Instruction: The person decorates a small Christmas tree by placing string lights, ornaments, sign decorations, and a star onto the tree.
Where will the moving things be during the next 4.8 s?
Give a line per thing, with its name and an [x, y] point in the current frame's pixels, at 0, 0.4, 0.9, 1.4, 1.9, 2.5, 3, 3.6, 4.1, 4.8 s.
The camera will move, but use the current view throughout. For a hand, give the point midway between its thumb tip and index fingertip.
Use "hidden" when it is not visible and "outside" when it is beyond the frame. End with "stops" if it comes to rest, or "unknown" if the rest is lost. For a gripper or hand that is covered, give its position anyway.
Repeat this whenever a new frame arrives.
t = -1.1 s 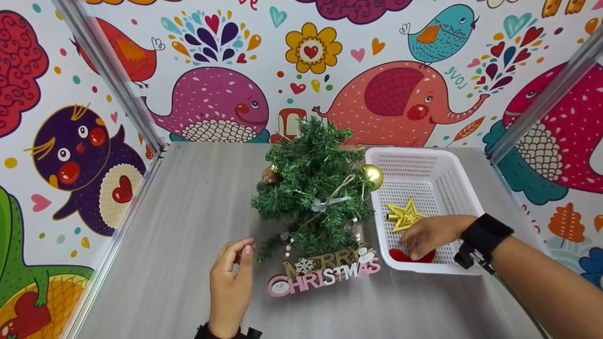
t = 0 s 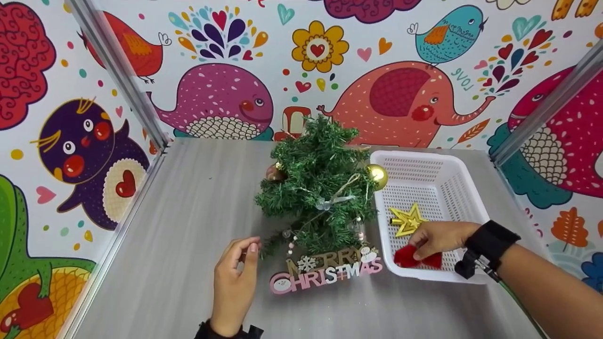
red ribbon bow: [416, 257] [414, 226] [359, 281] [337, 270] [333, 264] [338, 255] [339, 231] [335, 219] [330, 224] [328, 229]
left hand: [259, 246] [270, 247] [336, 285] [328, 273] [324, 261] [324, 249] [321, 239] [315, 227] [309, 237] [297, 237]
right hand: [415, 264] [407, 235] [351, 268] [348, 266] [340, 271] [349, 254] [347, 233] [349, 224] [350, 228] [384, 215]

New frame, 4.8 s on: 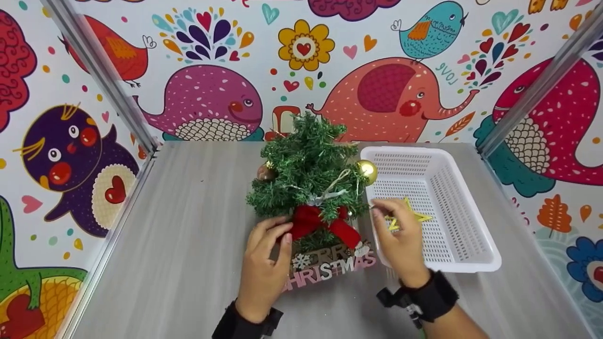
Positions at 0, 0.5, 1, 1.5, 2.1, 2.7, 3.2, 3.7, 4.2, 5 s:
gold star tree topper: [407, 214] [407, 214] [401, 213] [400, 214] [425, 172] [350, 254] [336, 234] [326, 199] [299, 65] [300, 89]
left hand: [289, 234] [261, 247] [263, 246] [265, 246] [280, 245] [340, 242] [320, 224] [311, 200] [289, 93] [294, 112]
right hand: [375, 209] [400, 189] [395, 219] [398, 222] [412, 172] [342, 250] [350, 215] [344, 188] [328, 71] [329, 95]

